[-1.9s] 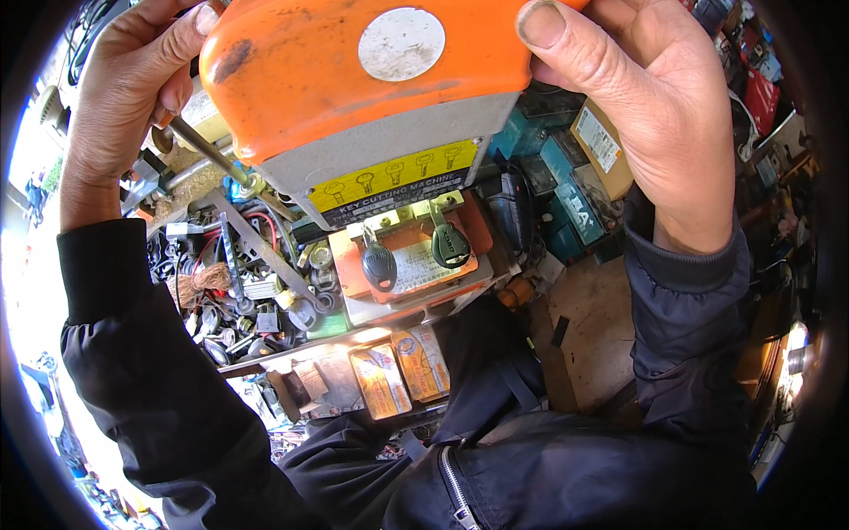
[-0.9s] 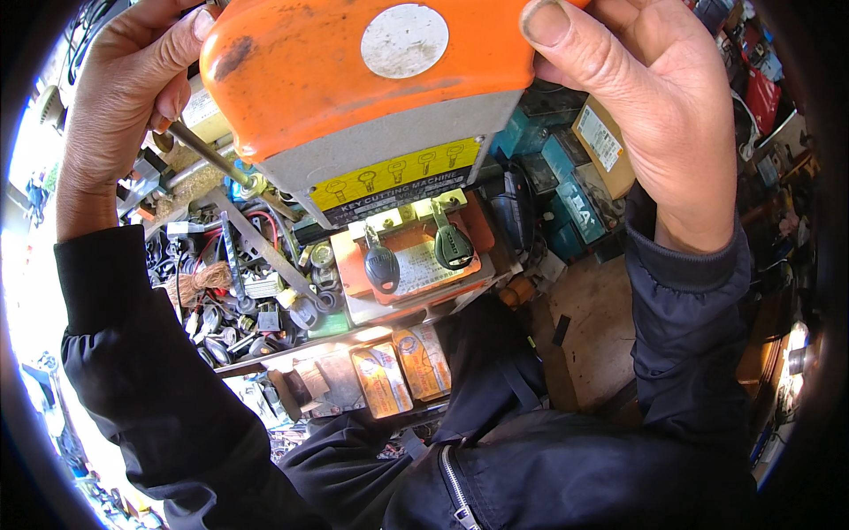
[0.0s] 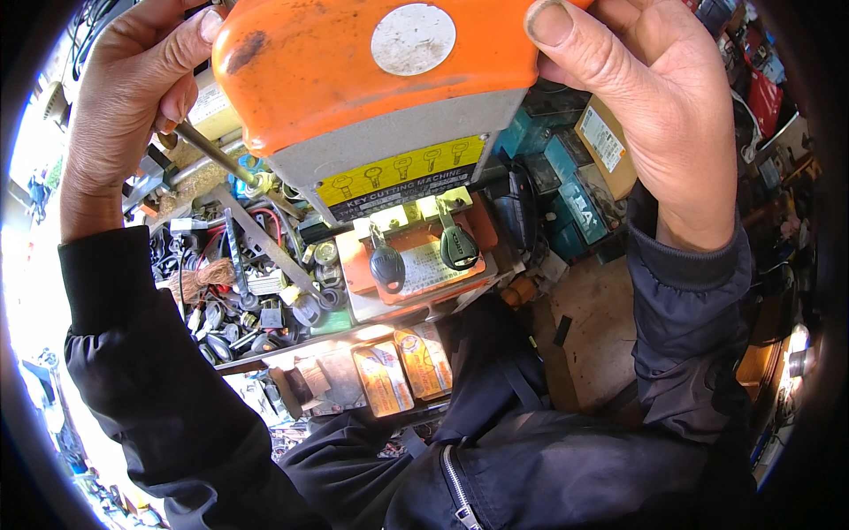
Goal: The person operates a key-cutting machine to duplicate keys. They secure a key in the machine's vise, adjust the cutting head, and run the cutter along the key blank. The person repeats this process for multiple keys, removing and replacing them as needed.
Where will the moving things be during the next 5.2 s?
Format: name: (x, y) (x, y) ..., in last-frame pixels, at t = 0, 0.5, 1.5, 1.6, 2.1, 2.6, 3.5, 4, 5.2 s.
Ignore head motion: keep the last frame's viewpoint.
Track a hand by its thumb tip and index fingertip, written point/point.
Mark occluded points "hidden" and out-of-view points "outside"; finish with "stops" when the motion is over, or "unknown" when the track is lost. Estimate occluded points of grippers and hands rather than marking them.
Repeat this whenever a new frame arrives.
feed lever with orange knob: (581, 4) (583, 5) (584, 3) (582, 4) outside outside outside outside outside
left hand: (197, 40)/outside (198, 39)/outside (198, 34)/outside (200, 41)/(223, 0) (198, 24)/outside (198, 80)/(209, 33) (208, 65)/(211, 26) (226, 39)/(233, 7) (228, 35)/(233, 9)
right hand: (574, 36)/(566, 2) outside (555, 4)/outside outside outside (441, 56)/outside (492, 38)/outside (517, 26)/outside (497, 14)/outside

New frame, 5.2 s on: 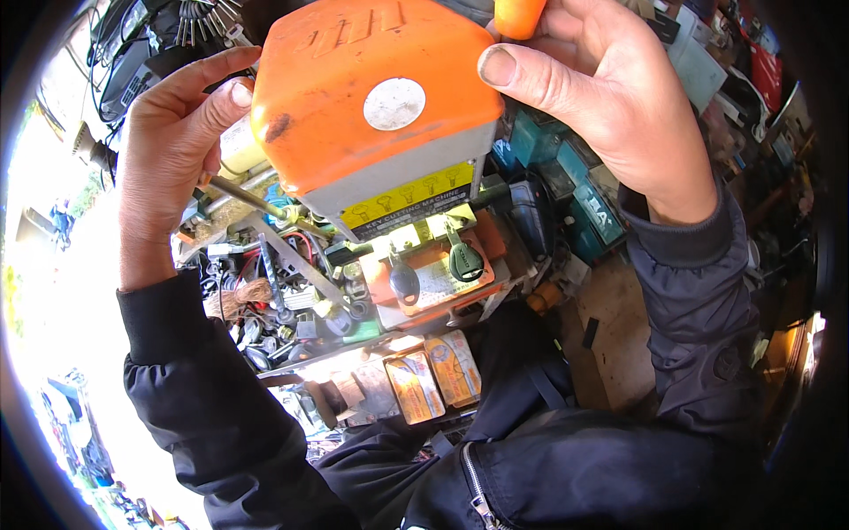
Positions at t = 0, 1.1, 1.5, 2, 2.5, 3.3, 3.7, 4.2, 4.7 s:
feed lever with orange knob: (519, 13) (524, 27) hidden hidden hidden hidden (451, 28) (430, 36) (426, 34)
left hand: (249, 89)/(248, 61) (238, 87)/(241, 60) (255, 63)/(254, 34) unknown
right hand: (460, 65)/(487, 13) (467, 59)/(502, 33) (487, 58)/(517, 27) unknown

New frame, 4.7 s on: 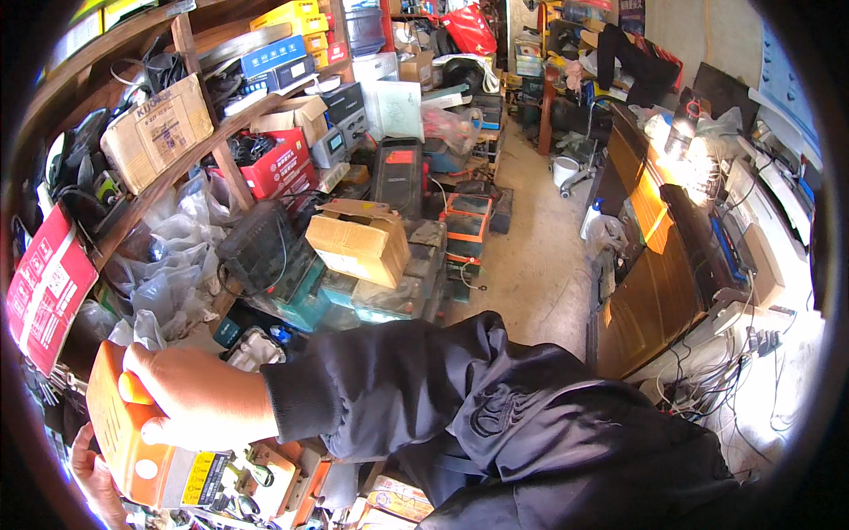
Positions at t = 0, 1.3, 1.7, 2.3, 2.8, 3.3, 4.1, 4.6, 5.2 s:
feed lever with orange knob: (135, 388) (135, 387) (143, 368) (146, 364) (146, 365) (145, 371) stops
left hand: (105, 445)/(87, 418) (101, 445)/(88, 421) (102, 437)/(85, 409) (101, 433)/(86, 404) (98, 430)/(85, 403) (93, 423)/(83, 401) stops
right hand: (155, 431)/(148, 383) (154, 431)/(146, 384) (155, 422)/(151, 374) (159, 417)/(142, 364) (159, 416)/(143, 366) (154, 424)/(144, 368) (153, 421)/(145, 365) (149, 425)/(139, 377) (152, 423)/(144, 374)

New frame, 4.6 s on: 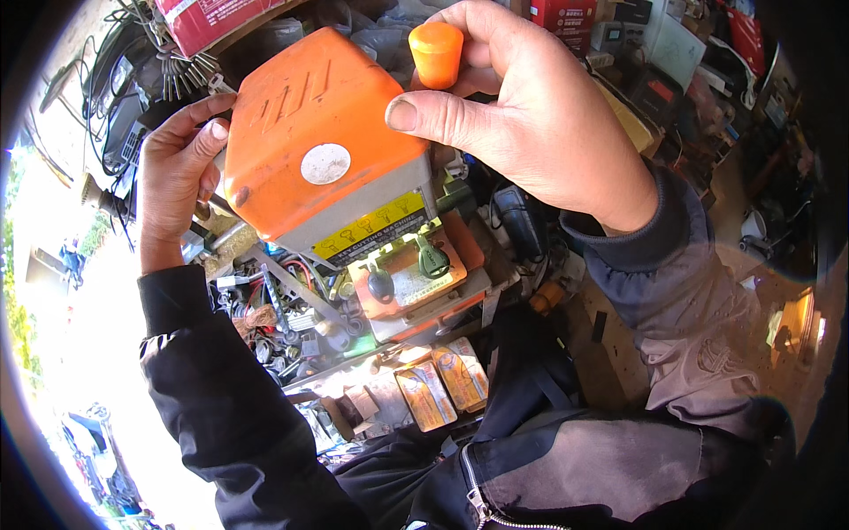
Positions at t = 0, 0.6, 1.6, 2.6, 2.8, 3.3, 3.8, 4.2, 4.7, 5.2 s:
metal carriage control lever: hidden (234, 211) (235, 215) (243, 221) (242, 221) (242, 220) (242, 223) stops
left hand: (221, 119)/(226, 100) (225, 119)/(227, 97) (226, 122)/(229, 102) (227, 120)/(230, 99) (228, 119)/(232, 98) (225, 115)/(233, 88) (239, 114)/(240, 100) (218, 126)/(230, 96) (219, 129)/(230, 98) (213, 136)/(229, 97)
right hand: (392, 112)/(411, 57) (392, 115)/(421, 58) (389, 117)/(415, 58) (390, 115)/(418, 64) (402, 111)/(433, 66) (411, 94)/(441, 55) (411, 87)/(443, 43) (408, 95)/(446, 58) (389, 96)/(435, 60) (390, 95)/(436, 60)

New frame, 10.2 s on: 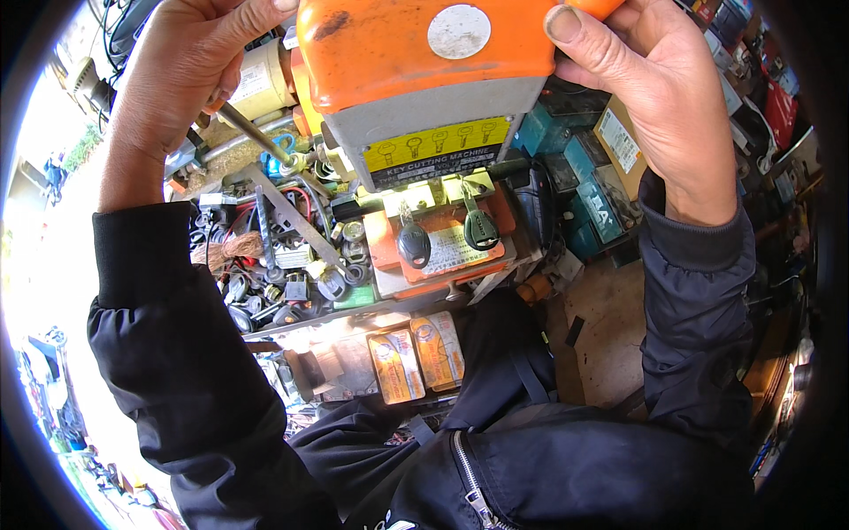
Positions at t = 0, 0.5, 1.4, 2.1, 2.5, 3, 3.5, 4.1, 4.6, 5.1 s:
left hand: (262, 13)/outside (263, 6)/outside (258, 11)/outside (251, 12)/outside (253, 12)/outside outside (367, 1)/outside (335, 5)/outside (258, 6)/outside (259, 6)/outside
right hand: (543, 7)/(584, 9) (540, 6)/(581, 7) (548, 9)/(583, 8) outside (545, 11)/(574, 6) outside (548, 10)/(577, 4) (545, 6)/(573, 3) (545, 7)/(582, 10) (540, 2)/(584, 7)

